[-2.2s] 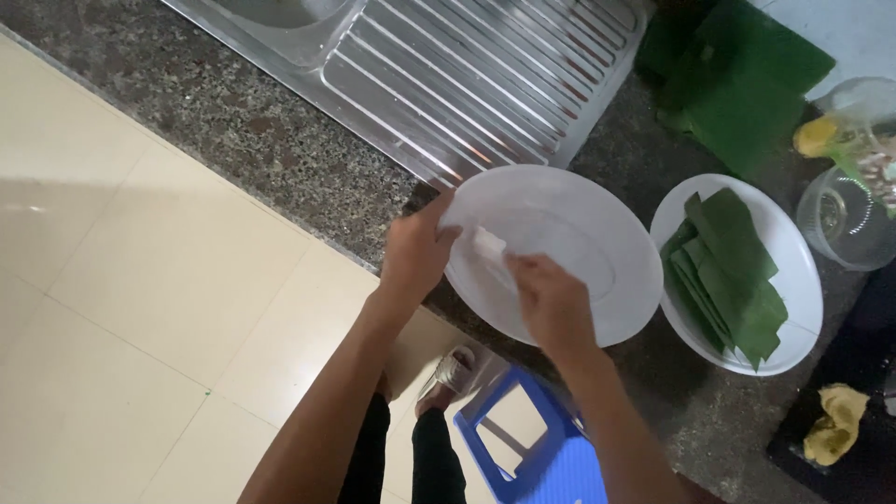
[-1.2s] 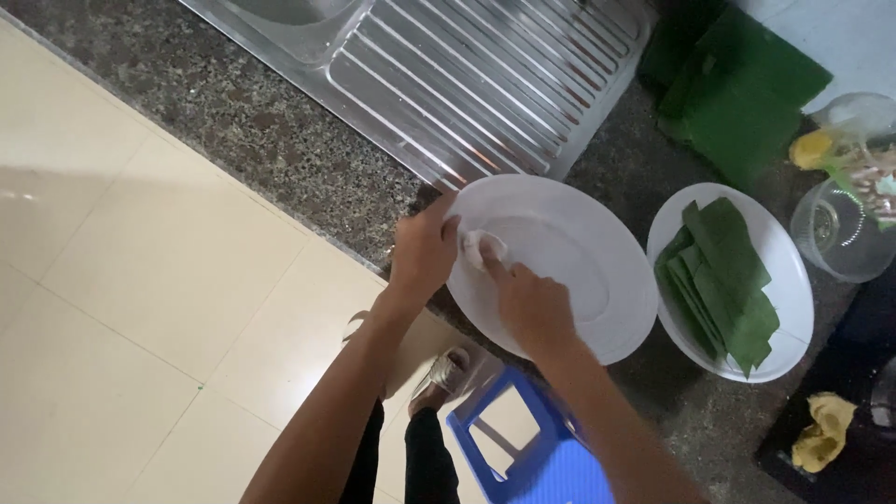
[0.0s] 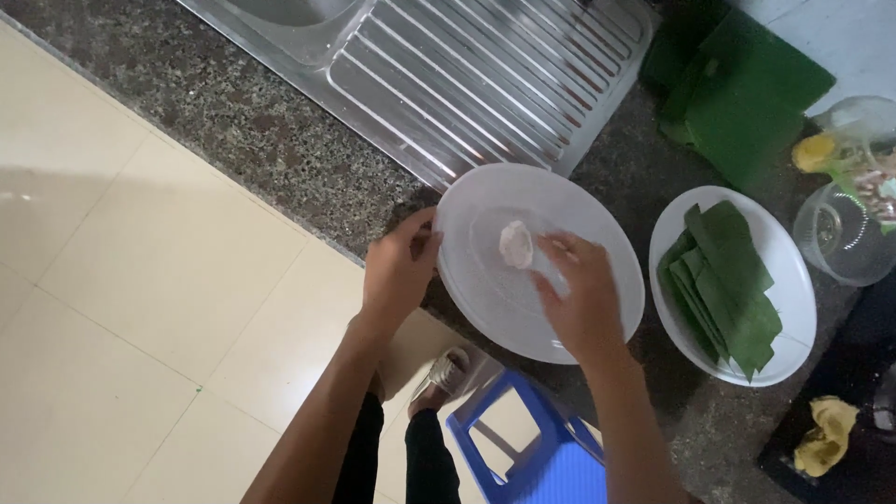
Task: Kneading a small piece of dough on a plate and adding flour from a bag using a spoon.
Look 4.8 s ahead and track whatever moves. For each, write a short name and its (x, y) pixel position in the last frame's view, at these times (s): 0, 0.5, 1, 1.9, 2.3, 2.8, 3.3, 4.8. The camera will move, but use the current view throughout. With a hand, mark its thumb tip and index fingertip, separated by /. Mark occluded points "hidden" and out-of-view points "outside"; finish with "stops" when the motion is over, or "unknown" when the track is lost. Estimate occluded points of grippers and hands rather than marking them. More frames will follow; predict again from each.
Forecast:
small white dough lump: (515, 244) (511, 260) (513, 260) (507, 276) (504, 283) (492, 253) (492, 253) (505, 242)
white plastic spoon: (559, 254) (563, 258) (567, 263) (567, 263) (567, 263) (550, 293) (568, 266) (536, 241)
left hand: (437, 232)/(434, 210) (433, 234)/(432, 211) (432, 233)/(430, 210) (439, 230)/(435, 208) (431, 232)/(430, 210) (432, 233)/(429, 212) (448, 259)/(429, 226) (459, 256)/(437, 210)
right hand: (534, 271)/(536, 240) (508, 281)/(508, 252) (522, 281)/(517, 245) (451, 284)/(450, 253) (505, 298)/(498, 276) (544, 268)/(546, 248) (556, 287)/(570, 261) (549, 272)/(533, 236)

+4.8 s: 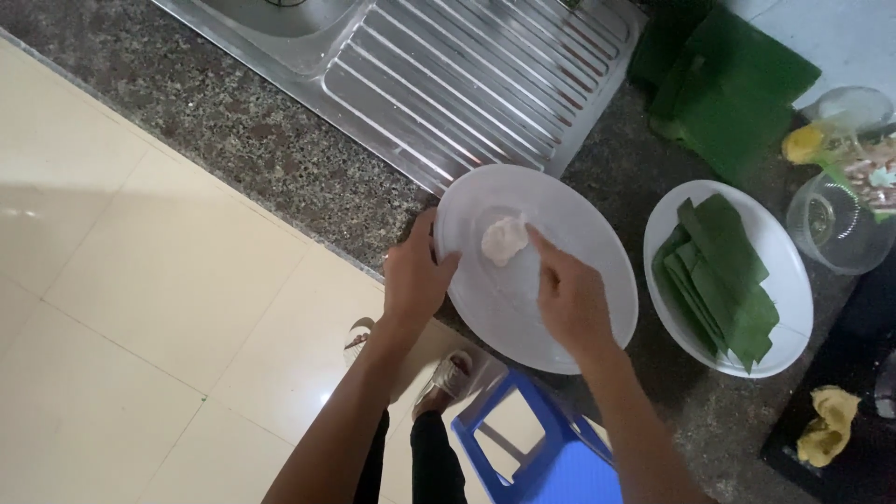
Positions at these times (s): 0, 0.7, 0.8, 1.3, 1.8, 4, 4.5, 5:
small white dough lump: (503, 239) (506, 239) (506, 239) (493, 249) (507, 246) (522, 234) stops
white plastic spoon: (529, 235) (567, 265) (569, 262) (515, 244) (536, 259) hidden hidden hidden
green and white flour bag: (862, 168) (862, 168) (862, 168) (862, 168) (862, 168) outside outside outside
left hand: (458, 255)/(436, 210) (457, 255)/(437, 212) (458, 255)/(436, 211) (457, 253)/(436, 211) (459, 254)/(437, 211) (662, 176)/(669, 153) (655, 177)/(662, 157) (718, 274)/(703, 234)
right hand: (547, 269)/(530, 233) (572, 279)/(569, 253) (574, 275)/(572, 256) (525, 273)/(515, 249) (540, 280)/(539, 247) outside unknown

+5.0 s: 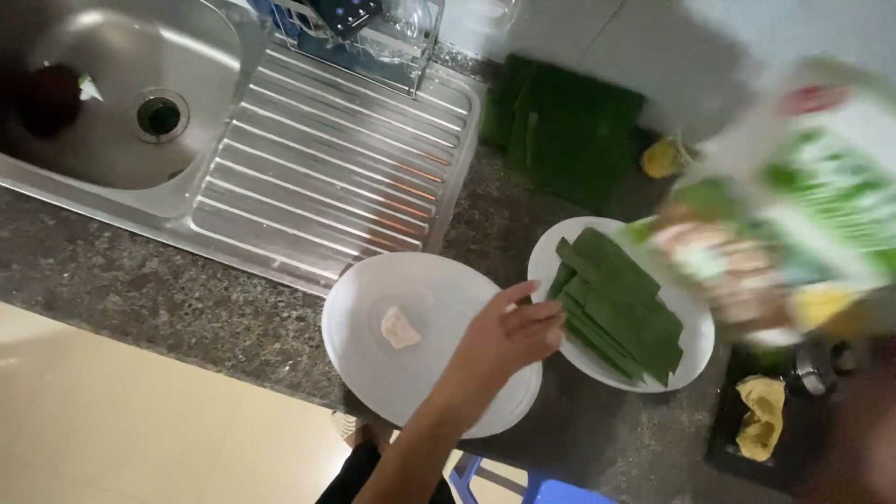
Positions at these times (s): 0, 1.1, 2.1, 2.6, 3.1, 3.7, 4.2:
white plastic spoon: hidden (449, 366) (436, 360) (454, 351) (424, 355) (413, 355) (439, 347)
green and white flour bag: (784, 217) (333, 287) (339, 293) (317, 296) (322, 298) (319, 298) (309, 300)
left hand: (550, 339)/(543, 294) (269, 301)/(335, 280) (270, 308)/(304, 305) (249, 307)/(303, 302) (252, 311)/(311, 302) (254, 311)/(313, 302) (233, 314)/(300, 290)
right hand: (808, 437)/(784, 410) (467, 388)/(468, 368) (443, 365)/(432, 346) (503, 357)/(494, 341) (466, 365)/(452, 350) (456, 370)/(442, 353) (496, 358)/(476, 348)

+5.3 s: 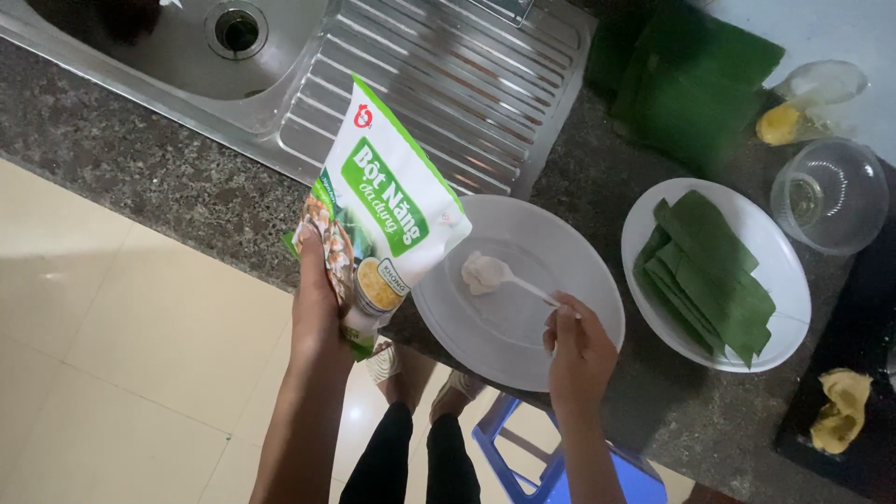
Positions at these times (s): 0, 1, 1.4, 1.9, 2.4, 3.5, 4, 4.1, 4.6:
white plastic spoon: (521, 284) (517, 293) (510, 303) (532, 285) hidden (529, 283) stops
green and white flour bag: (374, 217) (387, 215) (389, 228) (390, 219) (475, 215) (869, 155) stops
left hand: (311, 231)/(357, 217) (316, 239)/(364, 225) (314, 239)/(368, 215) (316, 244)/(366, 231) (415, 236)/(451, 199) (410, 260)/(394, 237) (417, 306)/(385, 279) (424, 311)/(385, 278) (427, 307)/(406, 277)
right hand: (563, 310)/(549, 300) (549, 333)/(543, 316) (549, 336)/(540, 320) (565, 316)/(559, 301) (645, 288)/(648, 235) unknown

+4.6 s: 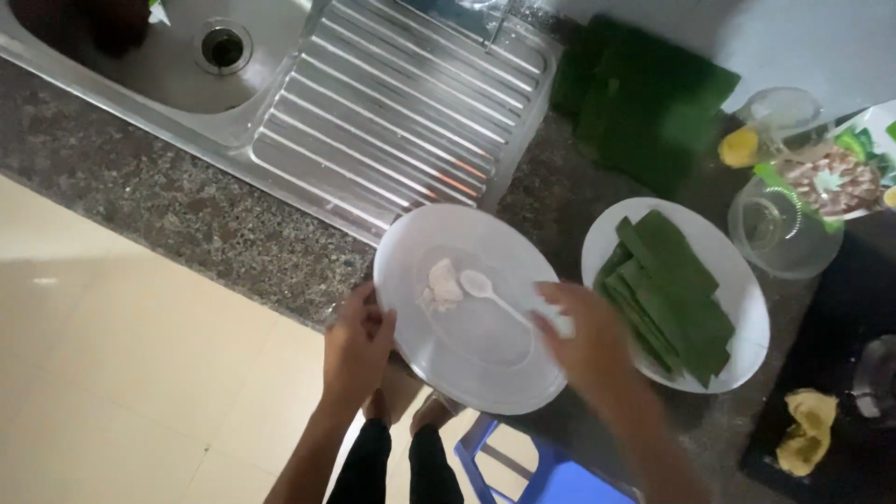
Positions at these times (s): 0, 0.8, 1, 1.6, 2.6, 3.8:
small white dough lump: (444, 283) (446, 264) (445, 269) (438, 277) stops
white plastic spoon: (496, 298) (495, 256) (484, 263) (468, 288) (466, 288) (458, 279)
left hand: (390, 312)/(372, 282) (437, 282)/(388, 220) (445, 276)/(393, 219) (427, 288)/(388, 217) (434, 279)/(400, 214) (401, 279)/(386, 244)
right hand: (548, 309)/(549, 284) (498, 262)/(500, 252) (485, 268)/(483, 255) (482, 302)/(466, 287) (468, 313)/(464, 289) (466, 305)/(449, 274)

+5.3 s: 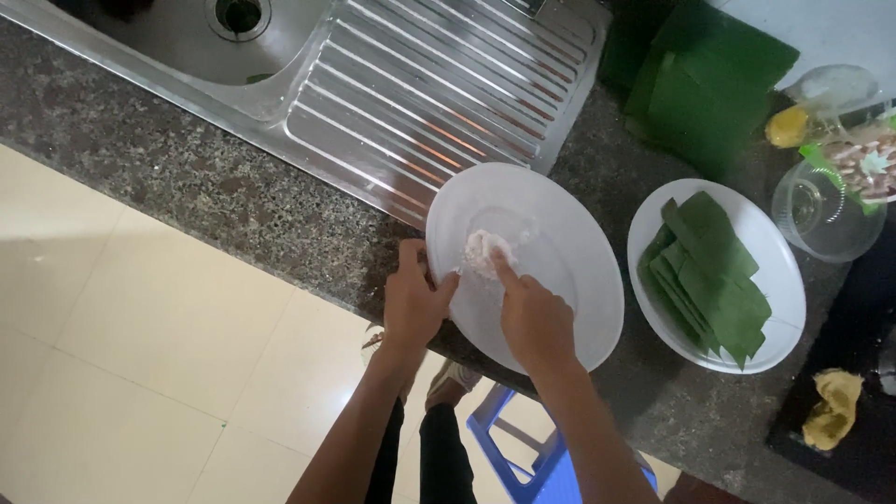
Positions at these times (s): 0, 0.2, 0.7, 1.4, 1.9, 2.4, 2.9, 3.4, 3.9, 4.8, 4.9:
large white oval plate: (525, 269) (524, 271) (529, 257) (532, 255) (534, 254) (534, 256) (531, 277) (530, 277) (533, 277) (519, 285) (519, 286)
small white dough lump: (484, 253) (484, 254) (488, 254) (481, 255) (484, 253) (483, 252) (496, 248) (492, 256) (494, 254) (501, 248) (503, 246)
white plastic spoon: (504, 263) (506, 264) (521, 255) (503, 275) (503, 269) (498, 272) (550, 238) (513, 274) (513, 264) (551, 258) (559, 238)
left hand: (457, 274)/(431, 250) (456, 273)/(430, 249) (462, 284)/(433, 267) (467, 289)/(442, 280) (469, 285)/(446, 277) (470, 286)/(446, 277) (466, 260)/(452, 215) (464, 251)/(455, 201) (464, 254)/(453, 202) (475, 235)/(473, 189) (474, 237)/(465, 201)
right hand: (508, 291)/(493, 251) (511, 287)/(493, 251) (528, 286)/(520, 247) (509, 294)/(507, 261) (508, 297)/(493, 258) (499, 292)/(480, 259) (559, 247)/(552, 240) (532, 288)/(516, 276) (522, 296)/(502, 254) (561, 268)/(555, 249) (566, 242)/(558, 230)

